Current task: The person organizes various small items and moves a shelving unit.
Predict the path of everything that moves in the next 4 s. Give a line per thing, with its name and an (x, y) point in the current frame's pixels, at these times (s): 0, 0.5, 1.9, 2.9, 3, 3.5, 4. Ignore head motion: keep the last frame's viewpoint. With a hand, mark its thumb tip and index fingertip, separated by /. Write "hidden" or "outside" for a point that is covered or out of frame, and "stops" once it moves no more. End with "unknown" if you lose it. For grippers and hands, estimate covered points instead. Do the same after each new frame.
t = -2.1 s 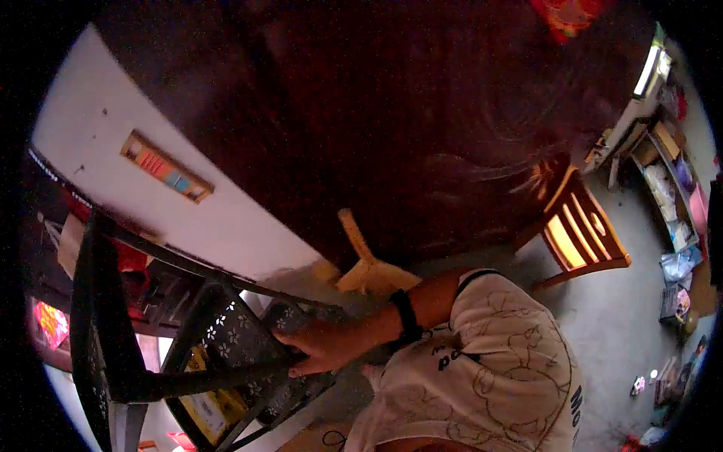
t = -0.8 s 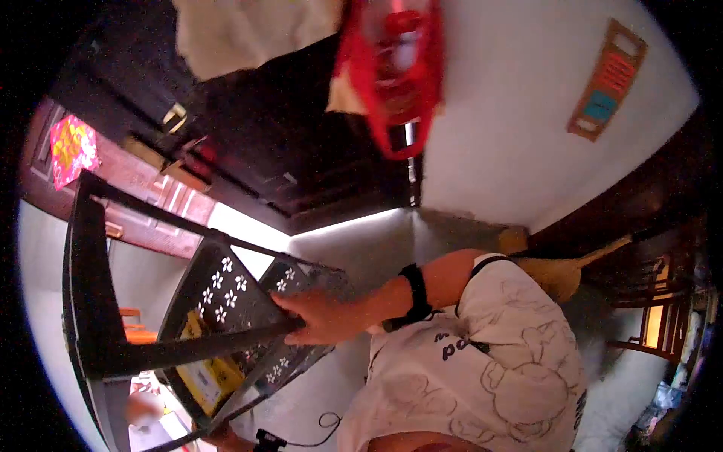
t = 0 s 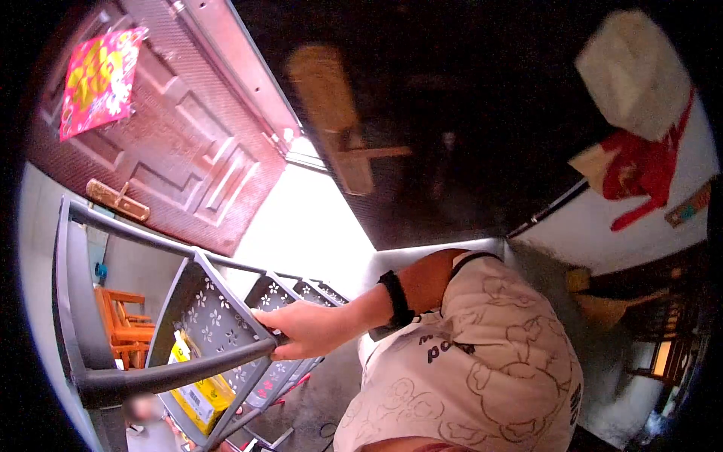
gray plastic tiered shelving rack: (198, 333) (188, 340) (185, 279) (318, 126) (317, 121) (352, 91) (351, 78)
left hand: (181, 422)/(181, 409) (182, 434)/(182, 422) (178, 384)/(182, 372) (262, 176)/(266, 169) (264, 165)/(267, 161) (292, 132)/(293, 135) (285, 112)/(290, 112)
right hand: (276, 351)/(247, 315) (254, 346)/(232, 306) (234, 258)/(243, 245) (397, 123)/(410, 118) (395, 117)/(406, 111) (417, 90)/(421, 87) (418, 79)/(422, 76)

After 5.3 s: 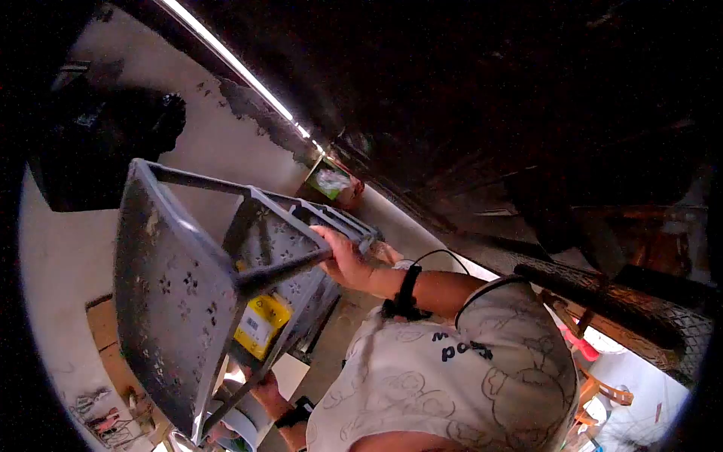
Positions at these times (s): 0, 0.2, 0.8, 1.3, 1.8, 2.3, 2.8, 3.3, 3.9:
gray plastic tiered shelving rack: (249, 288) (254, 260) (271, 241) (272, 324) (287, 396) (306, 437) outside (307, 432) (287, 403)
left hand: (250, 367)/(245, 356) (254, 341)/(251, 329) (234, 313)/(238, 302) (264, 367)/(263, 361) (273, 426)/(274, 418) outside/(301, 451) outside outside (290, 435)/(285, 432)
right hand: (323, 258)/(314, 226) (344, 225)/(339, 200) (361, 224)/(363, 205) (341, 316)/(345, 302) (359, 375)/(363, 363) (366, 419)/(370, 413) (379, 440)/(381, 434) (367, 409)/(369, 398) (350, 394)/(364, 374)

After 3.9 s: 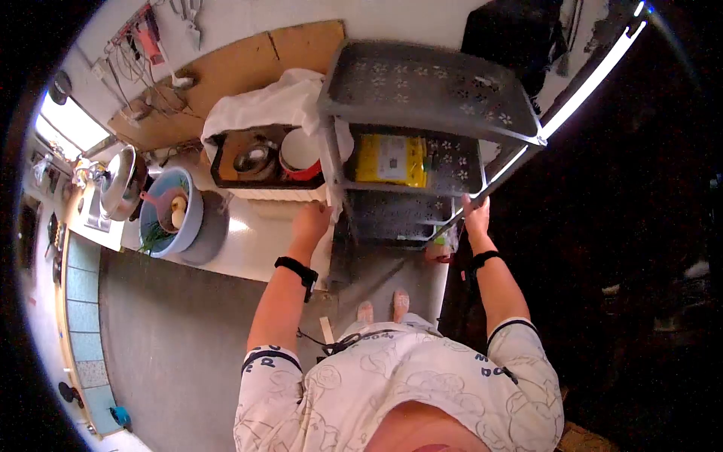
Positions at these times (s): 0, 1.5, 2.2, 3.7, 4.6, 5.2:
gray plastic tiered shelving rack: (416, 149) (390, 68) (384, 84) (386, 90) (384, 120) (384, 120)
flat pale wooden strip: (328, 332) (328, 332) (328, 332) (328, 332) (277, 370) (309, 355)
left hand: (332, 203)/(321, 205) (377, 244)/(369, 233) (367, 198)/(369, 179) (388, 216)/(380, 195) (279, 361)/(266, 357) (313, 364)/(299, 350)
right hand: (465, 191)/(481, 191) (452, 193)/(449, 179) (426, 182)/(429, 177) (451, 184)/(451, 176) (402, 232)/(400, 215) (421, 250)/(422, 244)

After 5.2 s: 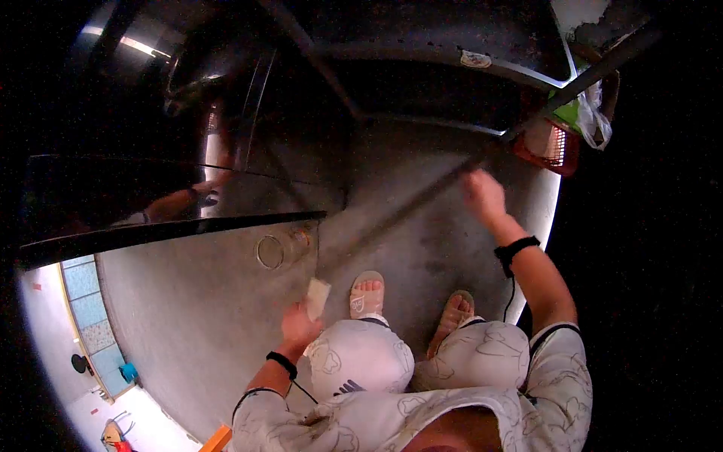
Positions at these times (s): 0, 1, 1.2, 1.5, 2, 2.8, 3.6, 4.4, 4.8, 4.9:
gray plastic tiered shelving rack: (446, 34) (446, 34) (446, 34) (446, 34) (378, 31) (448, 36) stops
flat pale wooden strip: (315, 303) (469, 199) (453, 214) (442, 212) (449, 184) (460, 158) (443, 148) (458, 186) (473, 185) (470, 183)
left hand: (318, 315)/(304, 296) (461, 219)/(472, 187) (437, 214)/(434, 183) (404, 178)/(393, 167) (409, 140)/(404, 137) (439, 128)/(439, 127) (398, 144)/(406, 149) (405, 159)/(408, 165) (409, 197)/(408, 204) (400, 209)/(395, 214)
right hand: (465, 187)/(467, 180) (505, 203)/(500, 204) (493, 212)/(489, 213) (483, 206)/(479, 208) (483, 180)/(479, 186) (497, 165)/(497, 160) (463, 166)/(463, 152) (469, 212)/(469, 211) (483, 216)/(483, 213) (480, 212)/(482, 209)

